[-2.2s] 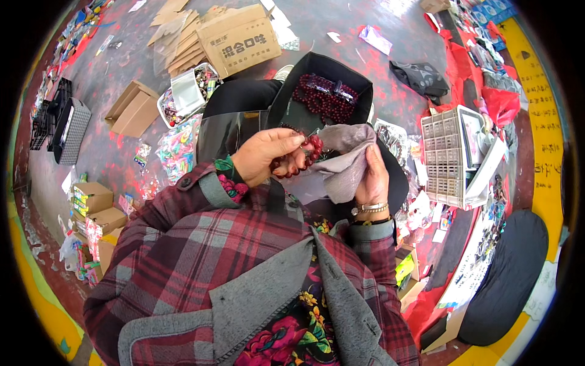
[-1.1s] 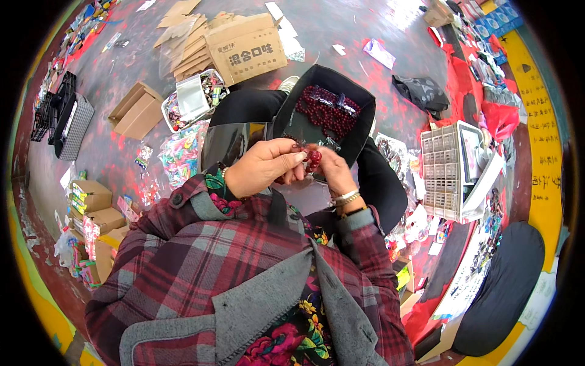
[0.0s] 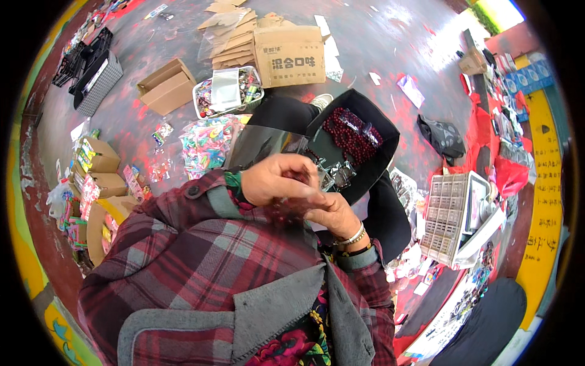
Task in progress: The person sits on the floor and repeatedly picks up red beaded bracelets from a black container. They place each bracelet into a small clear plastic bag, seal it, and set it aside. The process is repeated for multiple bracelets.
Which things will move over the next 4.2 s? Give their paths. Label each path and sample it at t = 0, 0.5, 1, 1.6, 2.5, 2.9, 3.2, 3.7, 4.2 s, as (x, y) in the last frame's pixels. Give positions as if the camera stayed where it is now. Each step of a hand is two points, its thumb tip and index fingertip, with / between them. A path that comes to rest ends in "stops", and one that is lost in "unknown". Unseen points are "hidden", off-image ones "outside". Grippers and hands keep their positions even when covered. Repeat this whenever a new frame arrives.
red beaded bracelet: (291, 203) (198, 158) (222, 166) (312, 149) (309, 178) stops
clear plastic bag: (263, 148) (269, 156) (276, 156) (322, 177) (354, 173) stops
left hand: (308, 189)/(307, 189) (211, 128)/(211, 130) (244, 144)/(241, 144) (321, 167)/(320, 163) (338, 153)/(338, 153) (341, 150)/(340, 147) (342, 152)/(338, 152) (340, 150)/(340, 150) (338, 144)/(338, 143)
right hand: (306, 214)/(299, 200) (306, 161)/(304, 157) (316, 167)/(315, 170) (353, 167)/(363, 136) (387, 171)/(385, 170) (373, 175)/(368, 170) stops

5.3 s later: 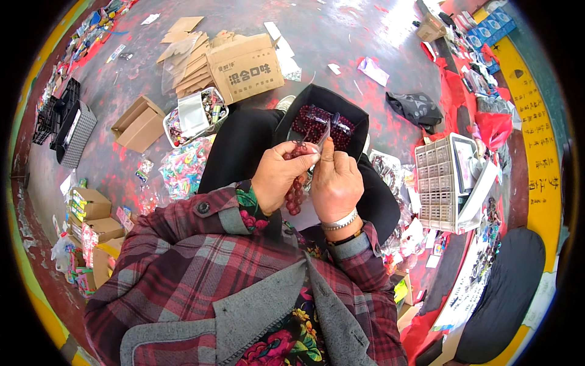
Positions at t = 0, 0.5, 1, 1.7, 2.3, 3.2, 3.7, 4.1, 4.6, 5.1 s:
red beaded bracelet: (296, 181) (280, 156) (288, 177) (289, 176) (300, 161) (261, 156) (234, 145) (242, 150) (243, 155) (248, 158)
clear plastic bag: (316, 146) (319, 148) (316, 177) (312, 179) (313, 182) (306, 150) (260, 126) (279, 132) (283, 140) (288, 143)
thin plastic peel-off strip: hidden hidden hidden hidden hidden (368, 147) (320, 162) hidden hidden hidden
left hand: (313, 157)/(315, 152) (299, 137)/(302, 133) (315, 158)/(317, 152) (316, 161)/(317, 157) (315, 167)/(316, 163) (279, 130)/(280, 130) (242, 108)/(247, 108) (253, 112)/(257, 112) (257, 120)/(262, 119) (264, 125)/(267, 123)
right hand: (324, 162)/(331, 138) (317, 165)/(329, 139) (338, 161)/(339, 153) (328, 167)/(330, 156) (333, 166)/(336, 164) (396, 152)/(391, 150) (325, 167)/(325, 167) (315, 211)/(312, 209) (328, 199)/(316, 186) (315, 218)/(319, 202)

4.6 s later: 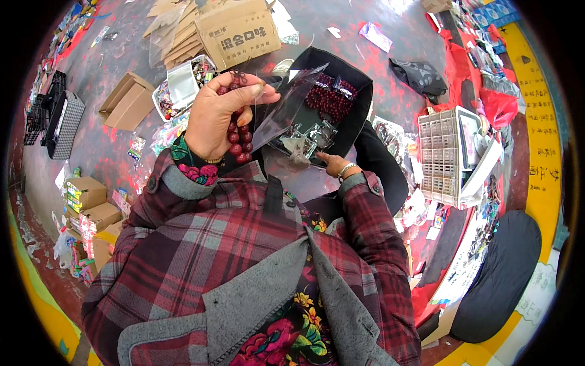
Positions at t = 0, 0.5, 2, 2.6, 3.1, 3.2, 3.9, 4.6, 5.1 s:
red beaded bracelet: (239, 126) (245, 129) (254, 130) (254, 132) (253, 133) (255, 133) (281, 124) (290, 136) (288, 139)
clear plastic bag: (285, 106) (291, 110) (302, 117) (302, 116) (302, 118) (306, 120) (317, 136) (310, 142) (329, 96)
left hand: (255, 85)/(259, 83) (262, 90)/(266, 87) (274, 95)/(277, 93) (274, 95)/(278, 93) (274, 99)/(278, 97) (279, 101)/(283, 99) (310, 114)/(311, 108) (321, 128)/(319, 113) (303, 94)/(302, 96)
right hand: (331, 167)/(317, 153) (317, 187)/(321, 170) (337, 194)/(333, 192) (340, 166)/(337, 166) (338, 142)/(337, 140) (347, 123)/(350, 101) (343, 140)/(338, 141) (335, 133)/(335, 133) (302, 140)/(319, 118)

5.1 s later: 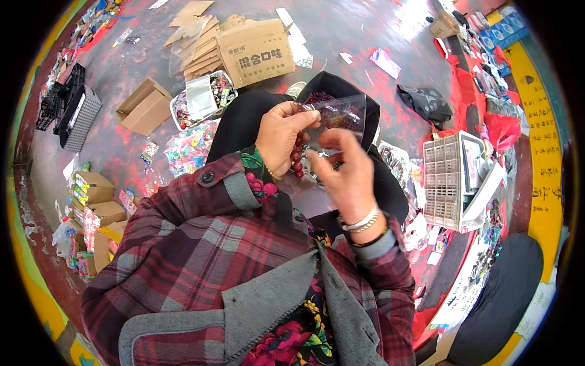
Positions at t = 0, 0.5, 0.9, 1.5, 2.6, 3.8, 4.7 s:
red beaded bracelet: (298, 154) (308, 150) (393, 146) (358, 130) (354, 138) (348, 176) (339, 180)
clear plastic bag: (336, 117) (345, 117) (330, 102) (324, 161) (330, 164) (331, 181) (318, 193)
left hand: (314, 114)/(313, 116) (317, 119)/(316, 119) (306, 113)/(306, 108) (331, 137)/(333, 130) (324, 146)/(327, 145) (320, 170)/(331, 172) (315, 171)/(332, 172)
right hand: (310, 154)/(327, 136) (303, 164)/(298, 151) (367, 165)/(378, 146) (351, 147)/(362, 134) (350, 150)/(360, 139) (345, 192)/(344, 171) (334, 197)/(327, 171)

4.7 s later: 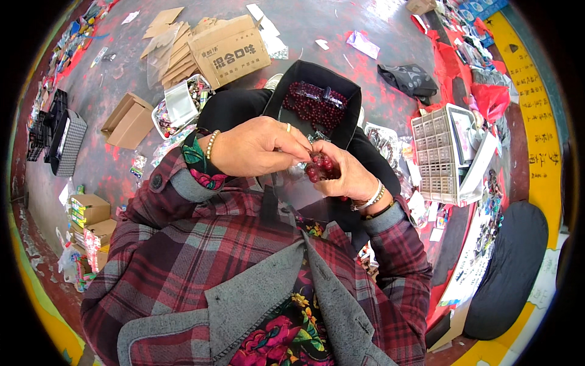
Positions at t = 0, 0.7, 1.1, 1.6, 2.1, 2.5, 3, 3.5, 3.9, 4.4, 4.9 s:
red beaded bracelet: (321, 167) (336, 159) (330, 167) (332, 155) (353, 143) (359, 153) (344, 151) (328, 160) (319, 161) (316, 154) (313, 143)
clear plastic bag: (297, 183) (305, 177) (303, 181) (308, 174) (308, 156) (306, 158) (310, 163) (312, 171) (312, 176) (316, 156) (318, 140)
left hand: (292, 161)/(309, 160) (291, 159)/(305, 155) (295, 158)/(308, 156) (291, 148)/(306, 146) (297, 146)/(310, 145) (305, 134)/(315, 130) (302, 140)/(317, 130) (318, 146)/(328, 141) (319, 140)/(332, 139) (316, 132)/(331, 133) (309, 117)/(324, 116)
right hand: (317, 185)/(307, 160) (341, 165)/(337, 146) (337, 168)/(330, 157) (341, 171)/(339, 141) (364, 158)/(365, 135) (377, 166)/(377, 143) (364, 163)/(362, 144) (348, 167)/(343, 158) (336, 157)/(333, 140) (336, 156)/(330, 141) (404, 136)/(400, 114)

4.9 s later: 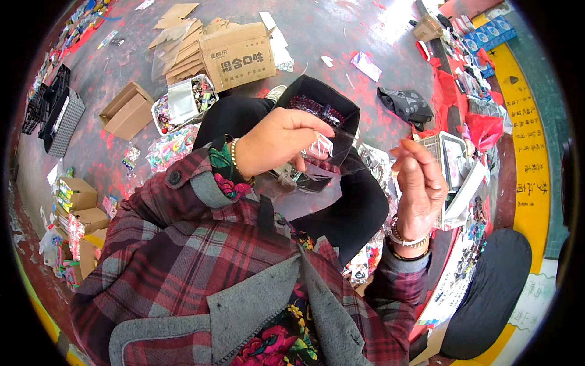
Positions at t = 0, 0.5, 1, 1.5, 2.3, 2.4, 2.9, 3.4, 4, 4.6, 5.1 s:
red beaded bracelet: (317, 160) (334, 149) (321, 141) (318, 120) (344, 155) (340, 151) (293, 154) (300, 171) (307, 184) stops
clear plastic bag: (322, 158) (332, 126) (314, 133) (308, 117) (343, 152) (339, 146) (297, 131) (312, 156) (313, 180) (310, 188) (313, 183)
left hand: (317, 135)/(330, 136) (295, 75)/(315, 82) (304, 119)/(317, 114) (298, 112)/(310, 99) (300, 173)/(306, 179) (306, 170)/(312, 182) (287, 128)/(297, 126) (300, 159)/(310, 158) (307, 184)/(318, 184) (310, 193)/(326, 187) (312, 190)/(325, 180)
right hand: (402, 163)/(401, 143) (343, 173)/(343, 160) (346, 161)/(344, 145) (330, 153)/(329, 151) (356, 157)/(361, 157) (353, 152)/(356, 154) (312, 166)/(306, 167) (364, 145)/(361, 134) (346, 176)/(343, 174) (330, 175)/(333, 168) (333, 173)/(333, 169)

